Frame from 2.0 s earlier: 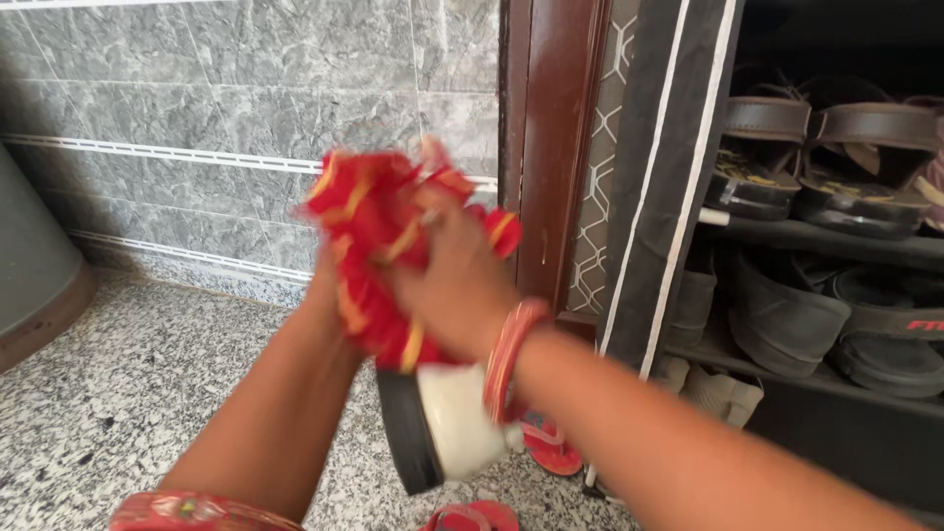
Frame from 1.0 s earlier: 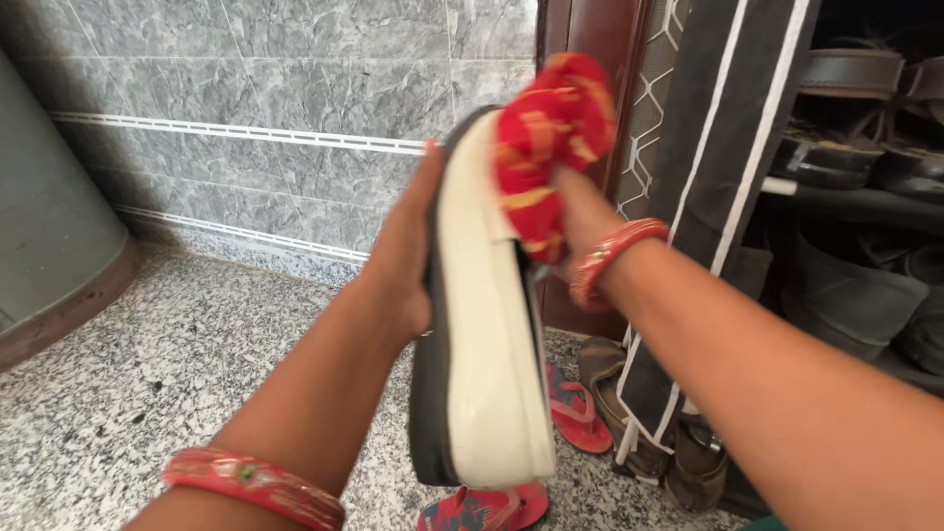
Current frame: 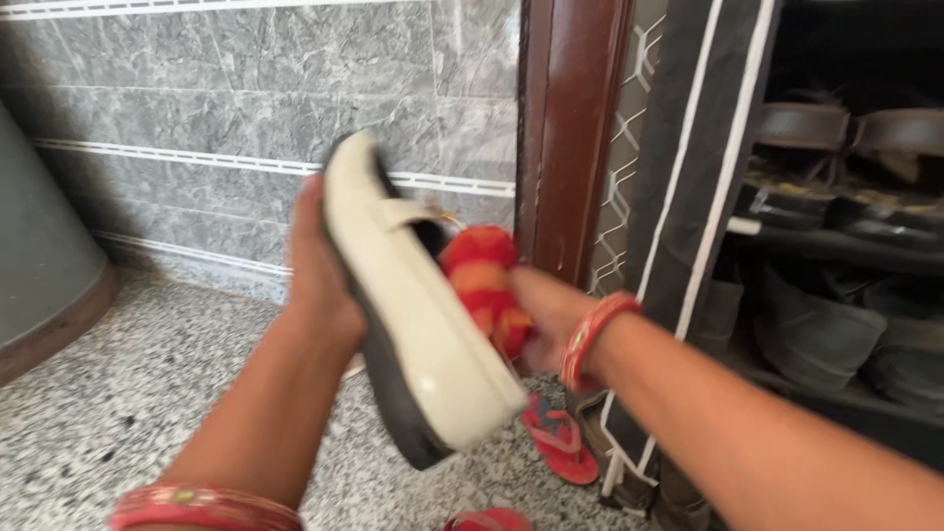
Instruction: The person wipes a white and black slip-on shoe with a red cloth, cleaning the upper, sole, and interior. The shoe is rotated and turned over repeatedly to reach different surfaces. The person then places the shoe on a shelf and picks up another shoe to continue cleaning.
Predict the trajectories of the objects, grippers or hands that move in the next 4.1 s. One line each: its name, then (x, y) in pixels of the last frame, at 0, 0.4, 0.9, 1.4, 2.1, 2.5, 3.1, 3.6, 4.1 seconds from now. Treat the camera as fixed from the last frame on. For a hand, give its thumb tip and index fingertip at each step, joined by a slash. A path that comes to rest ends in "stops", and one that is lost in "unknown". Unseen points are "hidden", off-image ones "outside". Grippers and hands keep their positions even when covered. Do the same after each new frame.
white and black slip-on shoe: (413, 295) (431, 261) (437, 245) (538, 261) (500, 283) (515, 293) (408, 226) (494, 323) (436, 371)
red cloth with yellow stripes: (484, 283) (482, 255) (549, 231) (660, 169) (563, 207) (654, 166) (482, 290) (594, 169) (422, 232)
left hand: (313, 178)/(385, 180) (403, 191)/(382, 217) (415, 220)/(434, 214) (535, 259)/(527, 200) (499, 260)/(499, 223) (513, 306)/(508, 272) (445, 244)/(491, 242) (495, 299)/(498, 229) (468, 299)/(456, 253)
right hand: (484, 247)/(449, 289) (474, 282)/(490, 246) (556, 188)/(538, 168) (674, 148)/(625, 148) (572, 226)/(559, 201) (659, 157)/(639, 149) (487, 328)/(486, 270) (585, 175)/(596, 151) (440, 301)/(424, 235)

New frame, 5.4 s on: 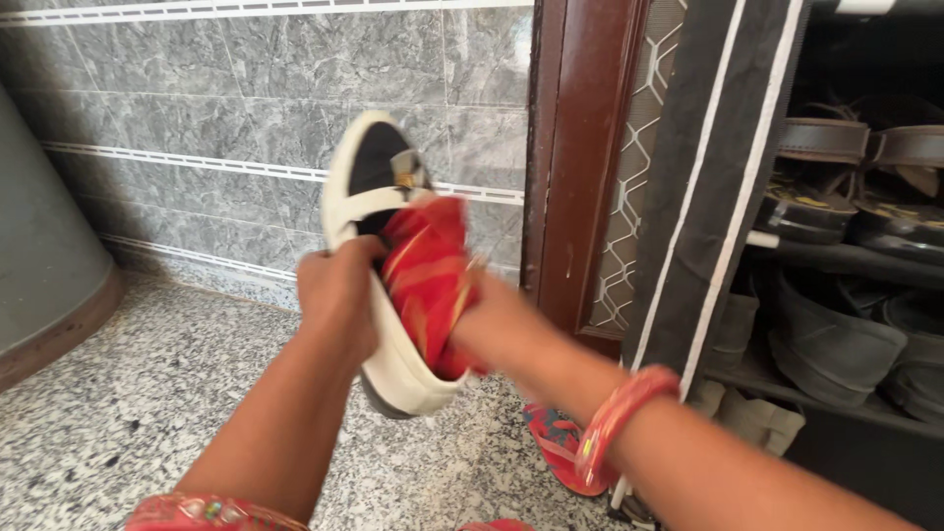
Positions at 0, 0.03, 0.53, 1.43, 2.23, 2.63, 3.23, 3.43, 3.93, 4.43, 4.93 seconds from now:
white and black slip-on shoe: (386, 263) (380, 261) (464, 292) (381, 211) (498, 342) (315, 241) (458, 243) (351, 240) (493, 282) (358, 264) (390, 278)
red cloth with yellow stripes: (431, 277) (424, 282) (491, 288) (484, 273) (453, 193) (414, 266) (558, 173) (475, 251) (555, 223) (447, 333) (455, 310)
left hand: (377, 242)/(362, 250) (373, 244)/(355, 250) (451, 262)/(449, 252) (290, 173)/(375, 182) (431, 215)/(466, 214) (252, 230)/(342, 201) (333, 205)/(407, 170) (249, 236)/(315, 192) (399, 189)/(482, 202) (290, 210)/(367, 197) (396, 265)/(373, 271)
right hand: (423, 311)/(419, 277) (417, 326)/(415, 290) (502, 303)/(499, 257) (498, 293)/(481, 260) (429, 245)/(429, 217) (418, 322)/(430, 244) (551, 180)/(488, 189) (493, 236)/(457, 232) (545, 184)/(492, 200) (436, 290)/(415, 291) (462, 325)/(456, 273)

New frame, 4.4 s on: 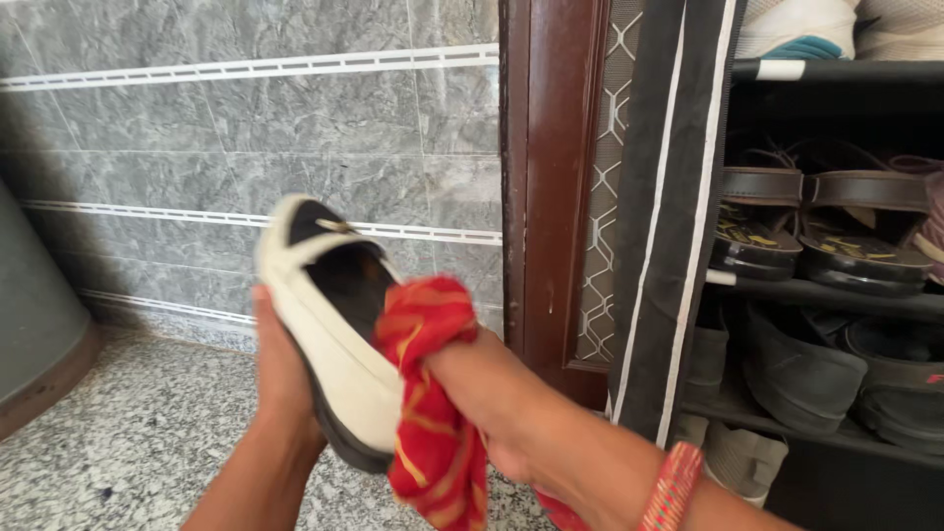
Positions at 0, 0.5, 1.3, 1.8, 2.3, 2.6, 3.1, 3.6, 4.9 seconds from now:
white and black slip-on shoe: (339, 324) (374, 334) (480, 393) (479, 437) (484, 430) (467, 440) (436, 414) (395, 372) (378, 307)
red cloth with yellow stripes: (431, 391) (438, 367) (546, 268) (513, 305) (498, 317) (458, 335) (527, 285) (438, 376) (525, 252)
left hand: (269, 278)/(347, 257) (378, 322)/(357, 327) (470, 339)/(468, 302) (485, 376)/(469, 335) (486, 363)/(470, 343) (475, 370)/(465, 334) (438, 365)/(415, 332) (379, 334)/(385, 327) (300, 243)/(373, 240)
right hand: (418, 348)/(397, 350) (445, 382)/(437, 328) (544, 245)/(544, 227) (519, 304)/(536, 278) (498, 336)/(513, 277) (462, 359)/(474, 316) (523, 263)/(535, 246) (451, 359)/(456, 337) (525, 257)/(514, 236)

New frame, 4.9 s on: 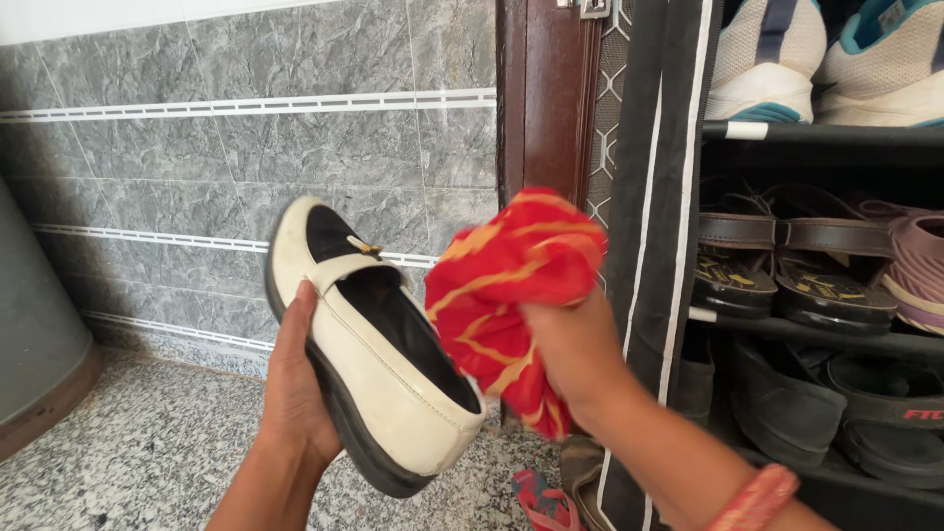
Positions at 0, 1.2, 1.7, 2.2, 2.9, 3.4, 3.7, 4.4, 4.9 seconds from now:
white and black slip-on shoe: (372, 342) (405, 366) (504, 377) (440, 392) (475, 390) (396, 323) (402, 332) (323, 329) (445, 476)
red cloth with yellow stripes: (509, 292) (450, 349) (565, 334) (484, 380) (472, 413) (464, 439) (483, 375) (424, 364) (412, 348)
left hand: (301, 283)/(369, 278) (331, 290)/(414, 299) (442, 292)/(470, 330) (386, 303)/(441, 356) (426, 308)/(452, 332) (339, 283)/(411, 291) (365, 287)/(412, 309) (298, 292)/(274, 306) (348, 311)/(383, 299)
right hand: (509, 297)/(499, 276) (459, 432)/(424, 381) (471, 312)/(473, 281) (421, 413)/(417, 384) (447, 343)/(452, 333) (447, 461)/(414, 431) (456, 468)/(415, 444) (431, 384)/(454, 297) (386, 374)/(397, 325)

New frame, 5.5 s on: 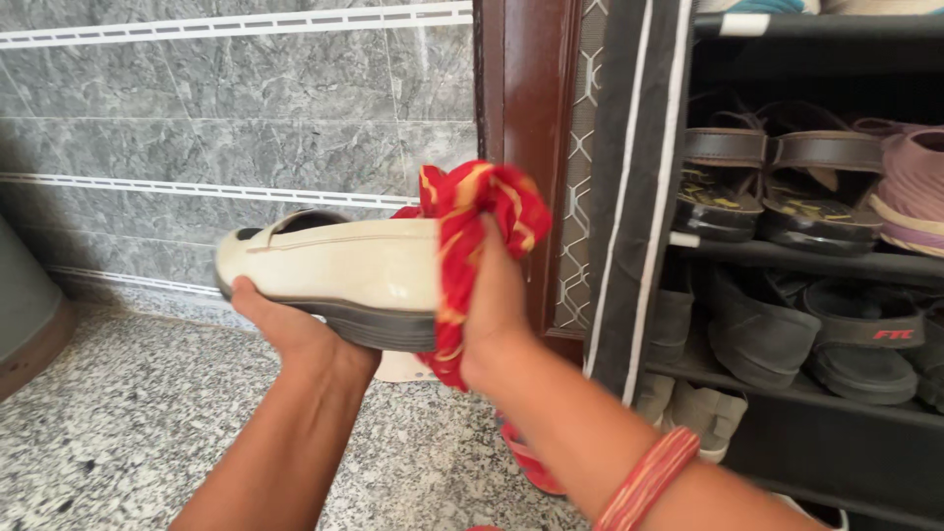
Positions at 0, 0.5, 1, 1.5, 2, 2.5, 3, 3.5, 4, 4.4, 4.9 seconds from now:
white and black slip-on shoe: (347, 277) (301, 278) (334, 259) (353, 278) (421, 286) (371, 387) (392, 399) (403, 385) (412, 384) (402, 323) (370, 225)
red cloth with yellow stripes: (472, 243) (417, 256) (430, 265) (460, 250) (548, 184) (468, 238) (465, 278) (506, 277) (529, 276) (495, 240) (400, 302)
left hand: (236, 285)/(306, 235) (214, 307)/(266, 255) (251, 263)/(324, 240) (306, 256)/(337, 242) (372, 272)/(426, 222) (323, 352)/(362, 297) (345, 359)/(364, 277) (365, 349)/(377, 259) (370, 345)/(378, 248) (359, 297)/(365, 239) (362, 280)/(394, 254)
right hand: (482, 218)/(439, 221) (410, 257)/(397, 256) (414, 197)/(404, 207) (449, 221)/(452, 201) (541, 180)/(506, 188) (411, 301)/(418, 296) (443, 284)/(449, 287) (479, 263)/(496, 264) (527, 242)/(533, 248) (496, 235)/(486, 226) (435, 280)/(410, 285)

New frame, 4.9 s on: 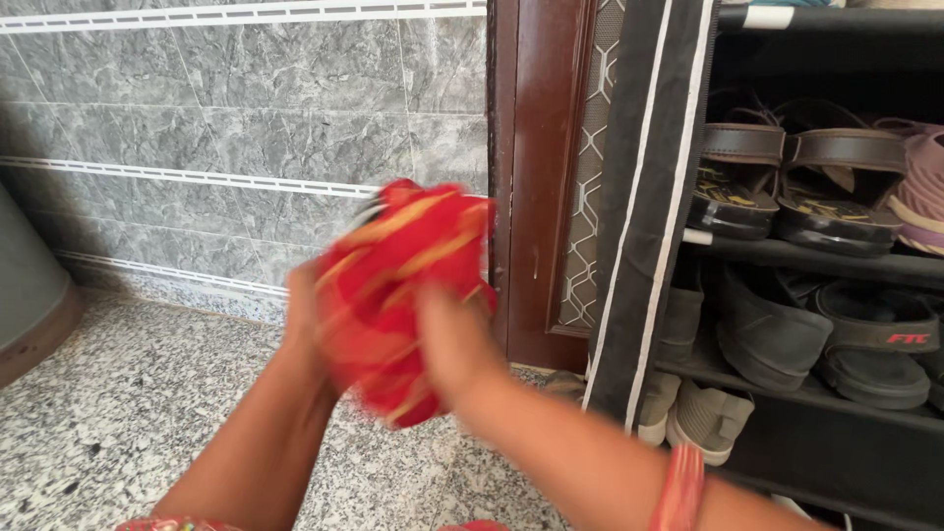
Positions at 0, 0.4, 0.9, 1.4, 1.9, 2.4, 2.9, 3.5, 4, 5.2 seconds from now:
white and black slip-on shoe: (369, 217) (444, 320) (450, 334) (455, 348) (291, 269) (317, 238) (270, 199) (435, 379) (386, 421) (439, 369)
red cloth with yellow stripes: (398, 295) (590, 196) (378, 291) (565, 222) (391, 284) (453, 235) (390, 217) (478, 209) (386, 259) (518, 250)
left hand: (360, 272)/(393, 246) (403, 286)/(468, 251) (307, 259)/(350, 255) (430, 285)/(466, 290) (320, 220)/(322, 244) (198, 218)/(275, 196) (306, 194)/(354, 176) (413, 226)/(469, 257) (369, 176)/(450, 213) (431, 230)/(479, 286)
right hand: (433, 273)/(409, 278) (590, 178)/(542, 189) (370, 300)/(372, 282) (561, 205)/(524, 225) (375, 272)/(380, 254) (462, 195)/(434, 201) (356, 309)/(384, 234) (445, 227)/(459, 188) (355, 311)/(392, 262) (505, 178)/(491, 208)

